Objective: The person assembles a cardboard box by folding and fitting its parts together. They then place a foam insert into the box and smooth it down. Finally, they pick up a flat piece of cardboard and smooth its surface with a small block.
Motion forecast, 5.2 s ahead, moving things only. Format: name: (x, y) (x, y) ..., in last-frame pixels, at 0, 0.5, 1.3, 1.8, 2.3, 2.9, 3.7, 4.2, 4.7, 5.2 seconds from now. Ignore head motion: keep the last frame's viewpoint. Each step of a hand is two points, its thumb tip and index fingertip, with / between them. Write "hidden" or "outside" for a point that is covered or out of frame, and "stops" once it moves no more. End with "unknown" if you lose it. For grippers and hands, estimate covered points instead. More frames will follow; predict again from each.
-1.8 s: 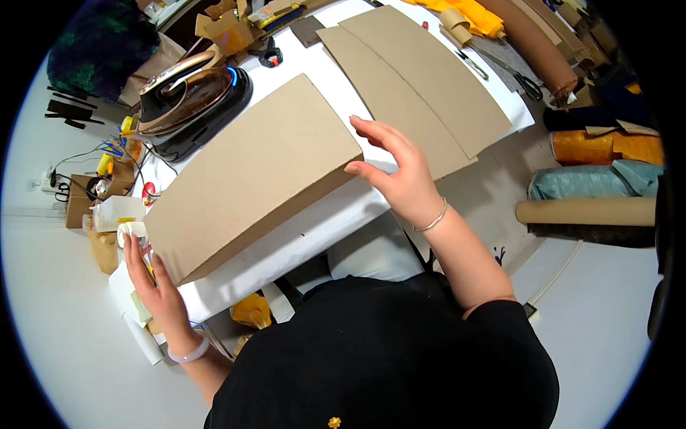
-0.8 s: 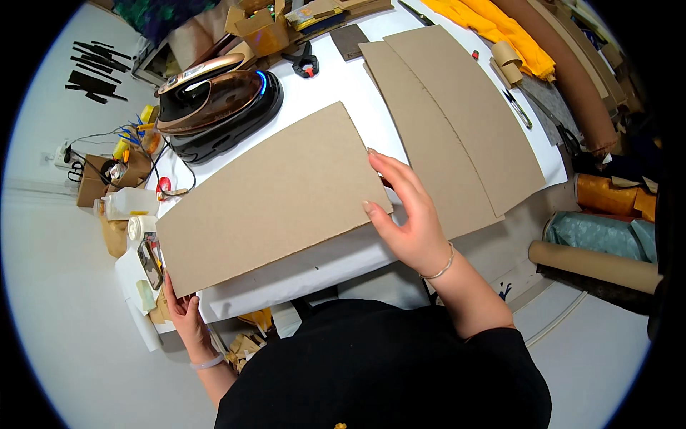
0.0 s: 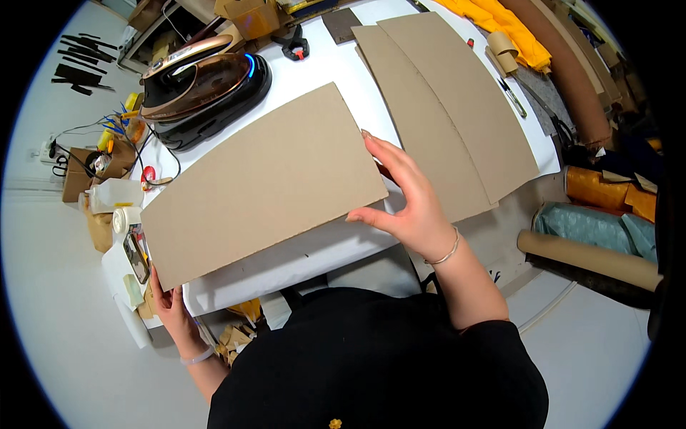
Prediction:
long curved cardboard box: (268, 187) (257, 191) (244, 192) (312, 169) (262, 190) (269, 182) (276, 183) (287, 181) (282, 179) (279, 180)
dark sanding block: (342, 25) (342, 25) (342, 25) (342, 25) (342, 25) (335, 18) (318, 84) (320, 85) (327, 78) (359, 73)
left hand: (179, 282)/(156, 264) (180, 284)/(157, 268) (193, 280)/(164, 260) (150, 282)/(120, 255) (244, 233)/(262, 187) (252, 232)/(266, 196) (250, 229)/(274, 198) (247, 236)/(266, 208) (247, 236)/(265, 208) (247, 230)/(270, 201)
right hand: (353, 217)/(369, 140) (355, 207)/(367, 142) (411, 154)/(413, 123) (419, 164)/(424, 133) (374, 176)/(386, 141) (333, 24)/(357, 6) (335, 66)/(315, 64) (335, 64)/(322, 66) (339, 65)/(326, 66) (360, 78)/(363, 56)

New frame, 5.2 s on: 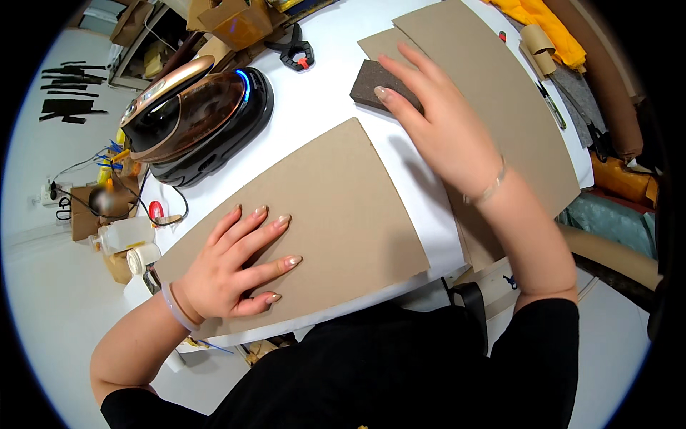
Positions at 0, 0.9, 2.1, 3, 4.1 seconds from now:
long curved cardboard box: (300, 236) (255, 255) (277, 246) (277, 254) (245, 257)
left hand: (273, 292)/(293, 260) (194, 295)/(177, 283) (186, 299)/(175, 285) (294, 317)/(288, 255) (298, 320)/(308, 277)
right hand: (387, 101)/(386, 68) (397, 143)/(389, 108) (371, 164)/(372, 117) (367, 159)/(371, 112) (293, 194)/(276, 176)

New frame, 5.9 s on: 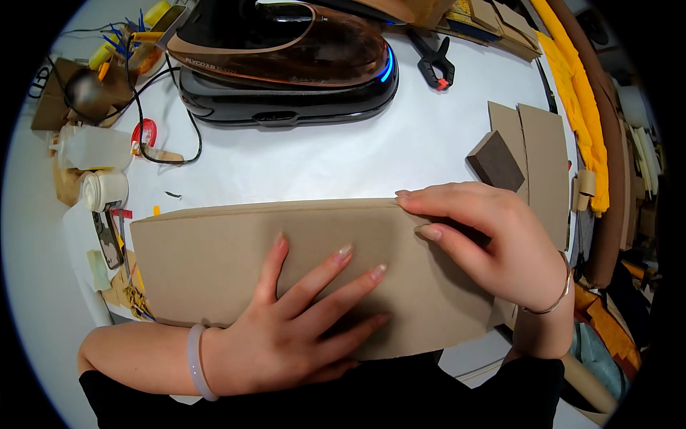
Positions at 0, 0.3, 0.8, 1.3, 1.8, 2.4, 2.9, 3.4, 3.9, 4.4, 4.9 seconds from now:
long curved cardboard box: (316, 277) (329, 273) (330, 276) (260, 281) (247, 282) (251, 277) (250, 279) (249, 287) (240, 286) (253, 284) (309, 278)
left hand: (348, 364)/(369, 324) (347, 367)/(370, 326) (352, 368)/(371, 327) (355, 358)/(376, 319) (346, 344)/(385, 312) (335, 355)/(390, 321) (319, 361)/(383, 330) (280, 359)/(309, 330) (257, 359)/(275, 334) (279, 356)/(311, 325) (269, 357)/(312, 325)
right hand: (439, 227)/(418, 203) (464, 183)/(440, 195) (476, 183)/(445, 199) (375, 231)/(356, 197) (283, 220)/(261, 205) (280, 222)/(261, 204) (222, 211)/(221, 191) (210, 215)/(217, 202) (210, 215)/(216, 203) (206, 216)/(216, 207) (409, 145)/(368, 103)

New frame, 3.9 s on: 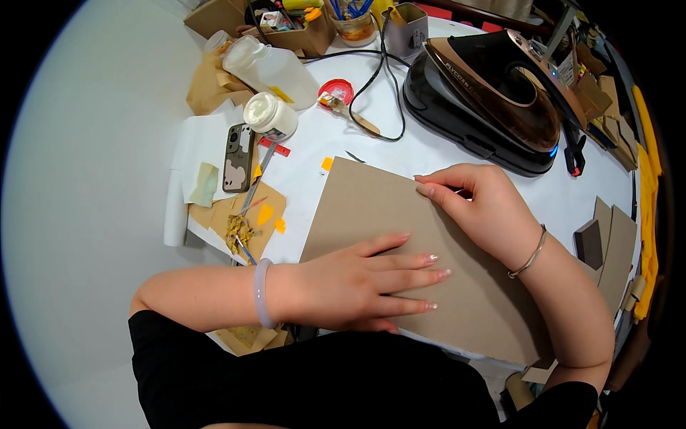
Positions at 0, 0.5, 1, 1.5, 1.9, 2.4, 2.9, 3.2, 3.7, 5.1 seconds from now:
long curved cardboard box: (427, 257) (435, 260) (467, 274) (488, 283) (500, 291) (494, 294) (512, 304) (519, 302) (525, 302) (514, 287)
dark sanding block: (588, 243) (588, 243) (588, 243) (588, 243) (588, 243) (588, 243) (588, 243) (588, 243) (588, 243) (589, 259)
left hand: (393, 329)/(434, 308) (407, 334)/(459, 311) (405, 330)/(457, 312) (395, 330)/(435, 312) (417, 332)/(456, 302) (463, 333)/(507, 330) (478, 343)/(515, 337) (476, 345)/(512, 337) (474, 343)/(508, 335) (493, 331)/(512, 328)
right hand: (432, 190)/(428, 184) (430, 189)/(427, 186) (598, 205)/(581, 177) (509, 368)/(522, 345) (512, 360)/(526, 339) (520, 350)/(528, 333) (519, 355)/(557, 325) (516, 355)/(571, 323) (524, 358)/(573, 320) (597, 270)/(601, 245)

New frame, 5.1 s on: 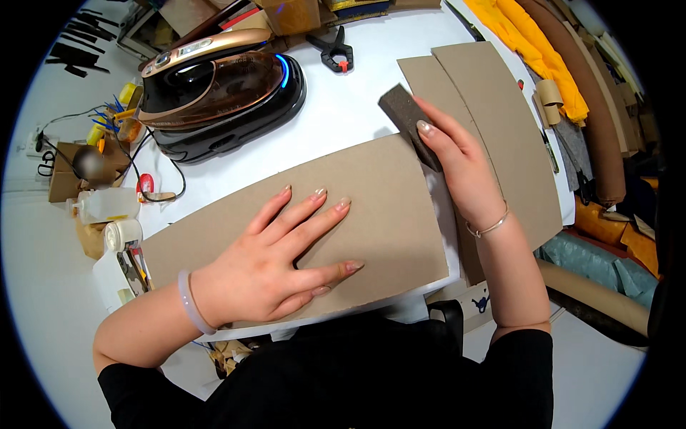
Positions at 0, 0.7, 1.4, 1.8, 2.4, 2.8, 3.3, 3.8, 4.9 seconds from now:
long curved cardboard box: (305, 234) (305, 237) (298, 238) (300, 238) (299, 242) (298, 246) (297, 245) (307, 243) (309, 255)
dark sanding block: (409, 125) (406, 121) (382, 113) (413, 131) (433, 147) (421, 152) (440, 142) (449, 248) (470, 244)
left hand: (319, 287)/(346, 269) (321, 286)/(349, 266) (318, 283)/(348, 262) (319, 281)/(350, 262) (319, 279)/(350, 260) (316, 280)/(349, 262) (310, 277)/(345, 259) (307, 273)/(345, 255) (318, 284)/(347, 256)
right hand: (421, 127)/(410, 99) (417, 114)/(390, 102) (401, 115)/(376, 100) (423, 145)/(417, 100) (433, 165)/(433, 129) (429, 169)/(429, 129) (455, 146)/(444, 116) (453, 247)/(452, 206) (448, 277)/(497, 228)

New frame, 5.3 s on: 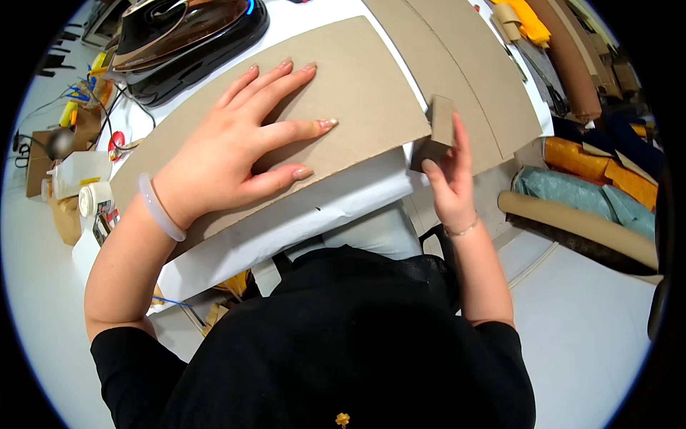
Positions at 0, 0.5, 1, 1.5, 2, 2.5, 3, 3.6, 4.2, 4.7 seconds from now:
long curved cardboard box: (277, 131) (275, 129) (275, 130) (276, 129) (282, 128) (314, 110) (305, 109) (306, 119) (299, 113) (297, 115)
dark sanding block: (435, 133) (444, 119) (476, 136) (424, 164) (492, 133) (465, 119) (435, 146) (376, 40) (415, 101) (382, 32)
left hand: (292, 165)/(321, 125) (291, 166)/(319, 126) (293, 166)/(320, 129) (292, 162)/(323, 123) (290, 165)/(318, 126) (288, 169)/(314, 137) (284, 175)/(310, 151) (283, 177)/(312, 151) (292, 172)/(319, 146) (290, 172)/(321, 143)
right hand: (430, 158)/(463, 104) (426, 158)/(468, 110) (426, 161)/(475, 139) (411, 176)/(432, 161) (473, 159)/(513, 120) (481, 123)/(469, 96) (459, 187)/(437, 120) (390, 43)/(381, 26) (420, 106)/(413, 61) (384, 42)/(382, 20)

